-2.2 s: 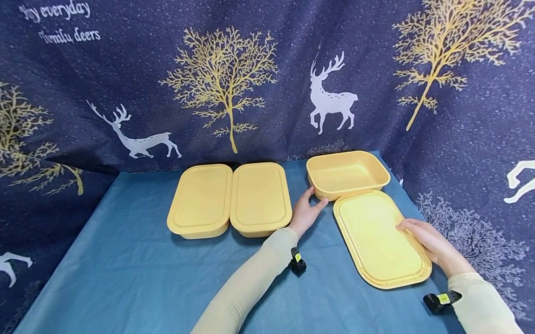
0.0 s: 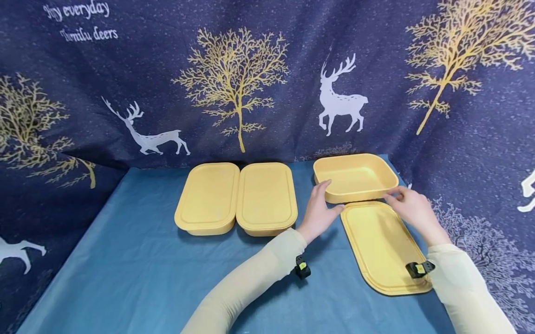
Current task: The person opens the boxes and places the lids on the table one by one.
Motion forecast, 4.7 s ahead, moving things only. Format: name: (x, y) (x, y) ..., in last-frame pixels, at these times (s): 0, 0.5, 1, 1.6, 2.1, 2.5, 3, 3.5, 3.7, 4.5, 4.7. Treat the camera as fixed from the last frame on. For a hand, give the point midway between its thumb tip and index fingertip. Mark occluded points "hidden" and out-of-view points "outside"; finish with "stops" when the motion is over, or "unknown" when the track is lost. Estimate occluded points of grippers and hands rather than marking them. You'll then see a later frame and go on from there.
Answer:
yellow plastic lid: (267, 195) (267, 195) (267, 195) (267, 195) (266, 196) (261, 195) (255, 195) (262, 200) stops
yellow plastic box with lid: (208, 199) (208, 199) (208, 199) (208, 199) (208, 199) (202, 196) (197, 196) (197, 196) (197, 196) (196, 193) (192, 194)
left hand: (337, 191) (312, 175) (270, 183) (258, 212) (255, 221) (250, 220) (246, 220) (253, 229) (250, 226) (241, 211) (238, 212)
right hand: (386, 194) (349, 174) (314, 179) (298, 197) (291, 201) (285, 202) (280, 202) (289, 203) stops

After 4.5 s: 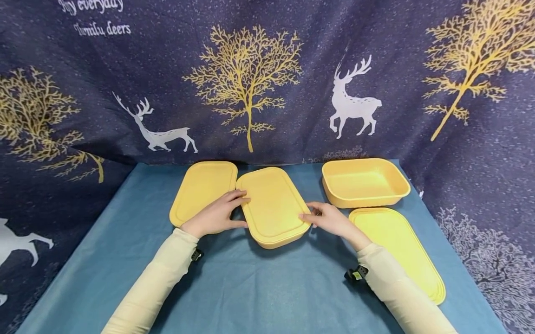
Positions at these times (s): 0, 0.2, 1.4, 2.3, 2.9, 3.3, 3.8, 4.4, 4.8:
yellow plastic lid: (273, 204) (271, 203) (268, 201) (268, 199) (269, 196) (270, 196) (269, 195) (266, 192) (267, 188)
yellow plastic box with scribbles inside: (278, 234) (275, 233) (273, 230) (269, 225) (269, 219) (269, 219) (269, 218) (265, 215) (267, 211)
yellow plastic box with lid: (204, 193) (199, 194) (192, 195) (190, 197) (190, 197) (190, 197) (190, 197) (184, 195) (185, 196)
left hand: (248, 213) (245, 214) (239, 208) (233, 202) (237, 210) (236, 193) (234, 191) stops
right hand: (299, 211) (298, 207) (301, 203) (304, 205) (305, 188) (309, 192) (308, 193) (303, 186) (304, 181)

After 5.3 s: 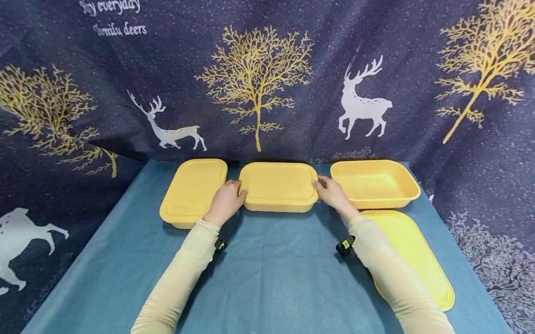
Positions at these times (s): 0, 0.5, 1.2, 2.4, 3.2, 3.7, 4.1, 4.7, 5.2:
left hand: (243, 187) (241, 184) (245, 195) (253, 196) stops
right hand: (314, 178) (316, 176) (298, 179) (295, 192) stops

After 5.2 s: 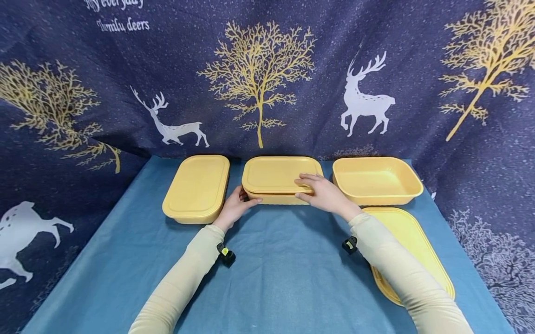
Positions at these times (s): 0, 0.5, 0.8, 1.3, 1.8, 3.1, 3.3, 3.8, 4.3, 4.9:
left hand: (253, 193) (253, 192) (254, 192) (253, 192) (254, 192) (253, 192) (253, 192) (253, 192) (253, 192) (247, 183)

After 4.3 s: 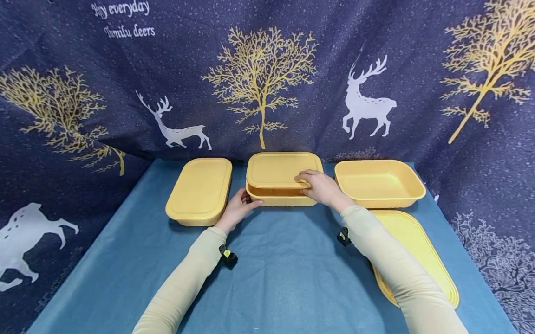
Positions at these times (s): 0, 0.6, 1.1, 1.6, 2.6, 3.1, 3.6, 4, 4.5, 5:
yellow plastic lid: (285, 171) (285, 171) (285, 171) (285, 170) (285, 167) (285, 166) (284, 164) (283, 158) (285, 156) (285, 166)
left hand: (255, 194) (249, 185) (265, 181) (264, 182) (261, 176) (259, 172) (259, 166) (260, 158) (257, 154) (253, 154)

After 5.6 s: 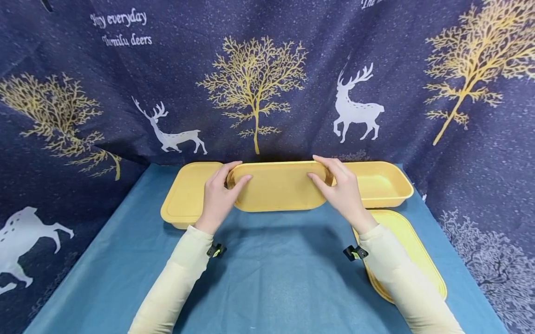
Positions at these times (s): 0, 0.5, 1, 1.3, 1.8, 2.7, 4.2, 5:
yellow plastic lid: (279, 186) (284, 209) (288, 228) (290, 235) (292, 241) (293, 243) (295, 247) (295, 248)
left hand: (245, 171) (249, 190) (255, 207) (256, 213) (259, 217) (263, 217) (265, 223) (265, 225)
right hand: (311, 167) (311, 185) (313, 201) (313, 206) (315, 211) (315, 213) (314, 219) (314, 223)

